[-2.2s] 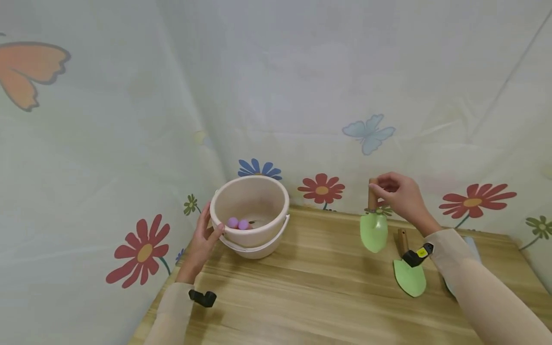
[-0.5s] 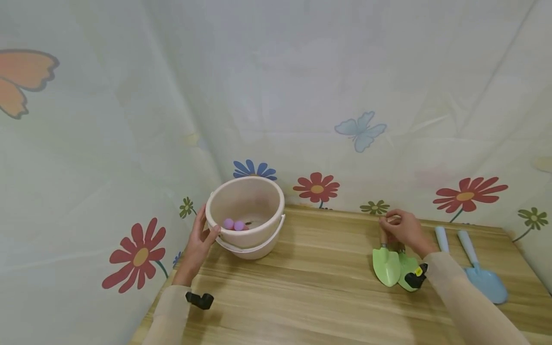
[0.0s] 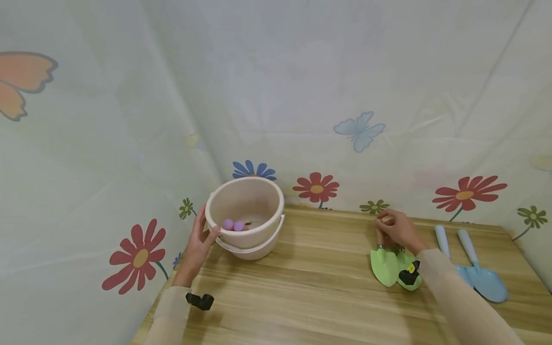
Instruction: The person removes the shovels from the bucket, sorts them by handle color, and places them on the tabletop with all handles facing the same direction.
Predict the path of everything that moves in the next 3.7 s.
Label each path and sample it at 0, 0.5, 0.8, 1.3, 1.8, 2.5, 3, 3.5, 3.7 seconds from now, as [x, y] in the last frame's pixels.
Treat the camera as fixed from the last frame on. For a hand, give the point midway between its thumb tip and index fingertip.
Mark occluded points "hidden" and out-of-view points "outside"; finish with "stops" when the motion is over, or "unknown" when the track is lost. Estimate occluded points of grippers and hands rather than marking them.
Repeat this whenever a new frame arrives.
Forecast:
right hand: [368, 219] [367, 220] [367, 221] [367, 221] [369, 220] [376, 207] [369, 192] [348, 182] [338, 180]

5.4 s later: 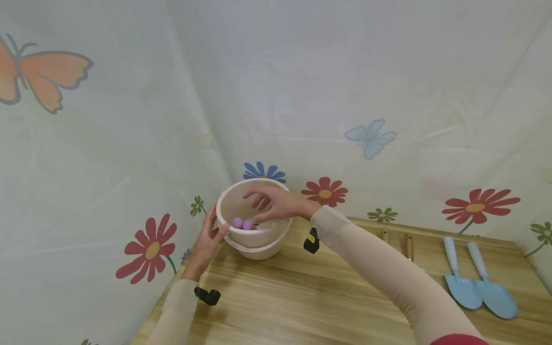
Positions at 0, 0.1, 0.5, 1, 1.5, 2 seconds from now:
purple shovel with pink handle: [248, 225] [248, 225] [248, 225] [247, 226] [253, 221] [256, 215]

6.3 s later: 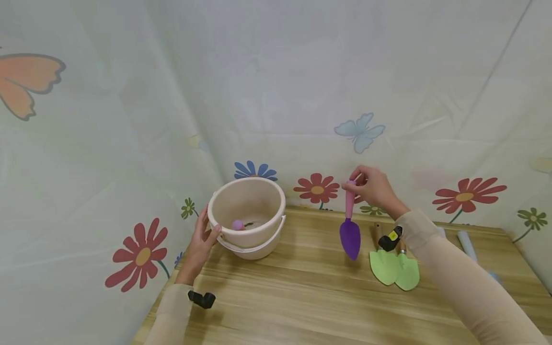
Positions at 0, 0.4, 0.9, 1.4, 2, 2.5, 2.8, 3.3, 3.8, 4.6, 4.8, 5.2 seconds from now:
purple shovel with pink handle: [349, 220] [349, 235] [348, 240] [349, 243] [347, 247] stops
right hand: [339, 185] [340, 199] [340, 205] [340, 209] [337, 213] [337, 216] [340, 216] [341, 216] [339, 202] [330, 185] [324, 182] [311, 178]

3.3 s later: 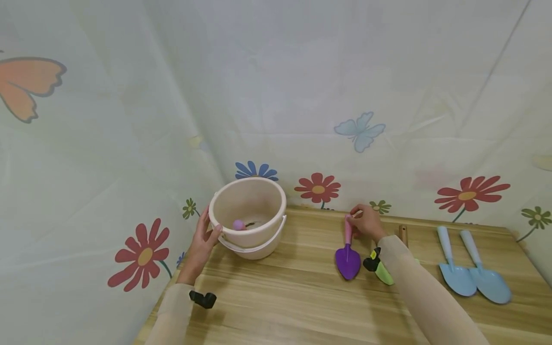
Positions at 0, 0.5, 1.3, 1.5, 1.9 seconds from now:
right hand: [342, 215] [340, 201] [330, 184] [325, 181] [311, 178]

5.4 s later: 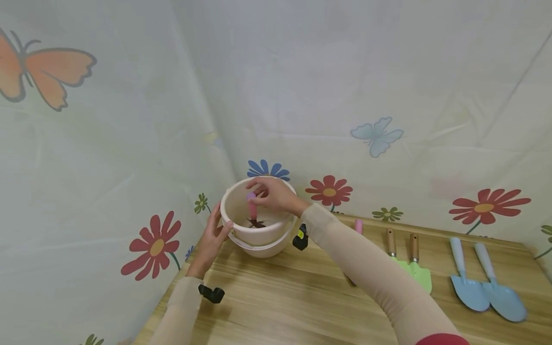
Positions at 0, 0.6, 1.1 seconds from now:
purple shovel with pink handle: [254, 216] [255, 215] [255, 196]
right hand: [244, 195] [249, 194] [256, 171]

